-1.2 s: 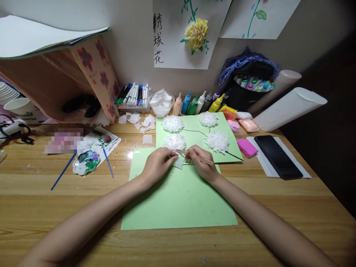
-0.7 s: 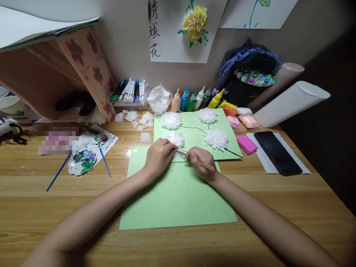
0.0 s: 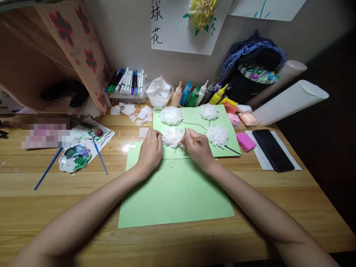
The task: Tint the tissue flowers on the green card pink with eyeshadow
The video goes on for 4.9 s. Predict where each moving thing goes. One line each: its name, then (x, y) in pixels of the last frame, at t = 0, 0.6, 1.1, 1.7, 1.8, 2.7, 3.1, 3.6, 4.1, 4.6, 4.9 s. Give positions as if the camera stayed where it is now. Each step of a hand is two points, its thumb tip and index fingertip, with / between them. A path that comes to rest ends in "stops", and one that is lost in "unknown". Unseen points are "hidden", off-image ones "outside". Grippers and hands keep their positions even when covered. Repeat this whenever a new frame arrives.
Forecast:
wooden sculpting tool: (189, 140) (192, 156) (193, 153) (180, 133) (180, 129) (193, 145) (186, 132) (212, 149) (210, 152) (207, 154) (199, 156)
small white tissue piece: hidden hidden hidden hidden hidden hidden hidden hidden (145, 112) (175, 154) (175, 152)
left hand: (160, 136)/(162, 138) (160, 136)/(163, 138) (160, 137)/(163, 138) (158, 138)/(163, 137) (157, 138)/(162, 138) (158, 138)/(163, 138) (159, 137)/(162, 137) (153, 129)/(156, 129) (145, 117)/(146, 119) (172, 148)/(173, 151) (171, 148)/(171, 148)
right hand: (184, 130)/(183, 145) (185, 148)/(184, 159) (188, 144)/(184, 154) (167, 133)/(179, 142) (167, 130)/(179, 140) (186, 137)/(187, 148) (174, 128)/(180, 142) (210, 136)/(201, 149) (209, 140)/(198, 152) (206, 143)/(195, 154) (194, 148)/(189, 158)

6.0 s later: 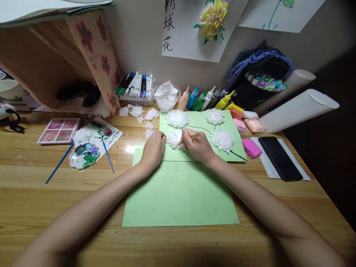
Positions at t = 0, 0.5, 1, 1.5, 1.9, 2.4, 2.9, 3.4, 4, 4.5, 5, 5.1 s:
wooden sculpting tool: (190, 139) (195, 139) (189, 142) (189, 134) (216, 158) (216, 163) (196, 161) (195, 154) (196, 143) (193, 151) (189, 142) (187, 137)
small white tissue piece: (150, 133) (150, 133) (150, 133) (150, 133) (151, 135) (182, 163) (178, 155) (178, 148) hidden hidden hidden hidden
left hand: (164, 137)/(166, 140) (164, 139)/(166, 140) (164, 139)/(166, 141) (163, 138)/(166, 139) (146, 132)/(144, 135) (182, 158)/(178, 159) (177, 148)/(174, 150) (170, 138)/(169, 144) stops
right hand: (182, 129)/(183, 145) (188, 127)/(189, 145) (183, 133)/(184, 148) (181, 124)/(185, 142) (210, 147)/(204, 161) (212, 154)/(203, 165) (188, 156)/(188, 163) (186, 146)/(188, 157) (188, 133)/(188, 148) (185, 143)/(186, 154) (182, 131)/(182, 147) (178, 126)/(180, 143)

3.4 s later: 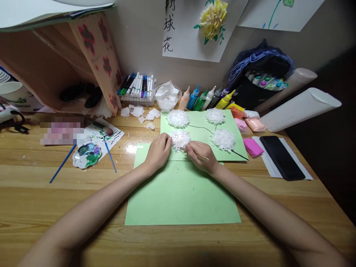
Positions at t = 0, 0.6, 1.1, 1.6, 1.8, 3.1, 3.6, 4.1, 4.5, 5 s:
wooden sculpting tool: (196, 154) (197, 143) (194, 150) (190, 141) (188, 136) (214, 148) (217, 157) (205, 163) (200, 158) (206, 165)
small white tissue piece: (150, 126) (150, 126) (150, 126) (150, 126) (150, 126) (149, 126) (176, 147) (182, 155) (181, 153) (184, 156)
left hand: (171, 138)/(170, 144) (171, 140)/(170, 145) (171, 140)/(170, 145) (171, 140)/(170, 145) (171, 140)/(170, 145) (150, 129)/(150, 126) (173, 146)/(177, 147) (183, 150)/(184, 151) (167, 137)/(171, 138) (179, 154)/(177, 156)
right hand: (187, 146)/(189, 156) (189, 133)/(189, 148) (186, 142)/(187, 154) (183, 131)/(183, 146) (179, 126)/(181, 142) (208, 136)/(203, 150) (215, 146)/(205, 159) (199, 154)/(194, 164) (196, 152)/(192, 160) (201, 156)/(195, 165)

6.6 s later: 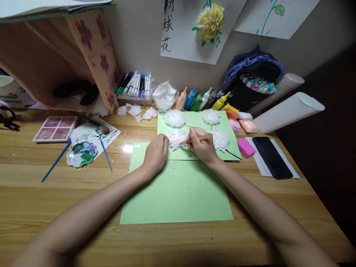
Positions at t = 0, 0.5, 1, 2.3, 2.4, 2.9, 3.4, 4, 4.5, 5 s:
wooden sculpting tool: (196, 139) (207, 154) (208, 156) (196, 157) (196, 154) (183, 131) (197, 148) (191, 142) (196, 139) (201, 155)
small white tissue piece: hidden hidden (141, 113) (178, 150) (179, 150) hidden hidden hidden hidden hidden
left hand: (166, 140)/(168, 143) (135, 117)/(137, 116) (146, 115)/(146, 116) (167, 139)/(169, 145) (167, 139)/(169, 145) (167, 140)/(169, 146) (167, 141)/(169, 146) (167, 141)/(169, 146) (166, 141)/(169, 146) (135, 116)/(134, 112)
right hand: (189, 130)/(186, 144) (204, 143)/(195, 155) (205, 145)/(196, 157) (188, 149)/(185, 157) (189, 146)/(186, 156) (176, 123)/(178, 139) (191, 138)/(189, 151) (185, 133)/(182, 146) (191, 128)/(187, 143) (200, 143)/(191, 156)

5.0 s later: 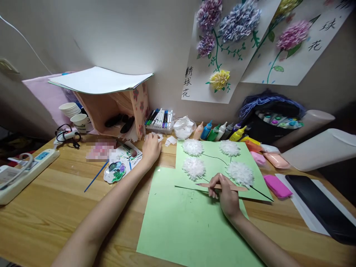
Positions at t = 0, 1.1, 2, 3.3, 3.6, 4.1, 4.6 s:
wooden sculpting tool: (221, 187) (203, 184) (224, 187) (208, 186) (205, 183) (203, 166) (203, 175)
small white tissue piece: hidden (165, 145) (194, 184) (191, 177) hidden hidden hidden
left hand: (159, 142)/(159, 139) (165, 147)/(163, 146) (192, 180)/(192, 182) (179, 162)/(182, 162) (175, 161)/(177, 162) stops
right hand: (220, 174)/(211, 187) (201, 171)/(196, 185) (226, 173)/(215, 185) (202, 175)/(200, 186) (198, 172)/(200, 185) (196, 156)/(197, 170) (197, 166)/(198, 180)

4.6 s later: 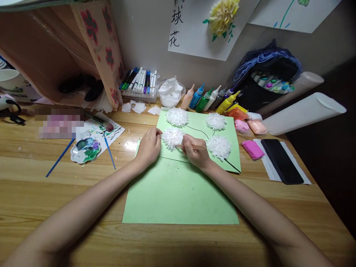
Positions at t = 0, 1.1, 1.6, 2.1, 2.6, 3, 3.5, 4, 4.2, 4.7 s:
wooden sculpting tool: (190, 146) (194, 151) (191, 154) (195, 156) (195, 156) (194, 156) (191, 152) stops
left hand: (158, 136)/(162, 136) (168, 142)/(167, 144) (169, 142)/(168, 145) (155, 133)/(154, 132) (151, 139)/(157, 134) stops
right hand: (184, 138)/(184, 152) (188, 142)/(184, 154) (184, 145)/(184, 157) (190, 147)/(188, 159) (189, 147)/(188, 159) (190, 148)/(189, 160) (187, 144)/(184, 156) stops

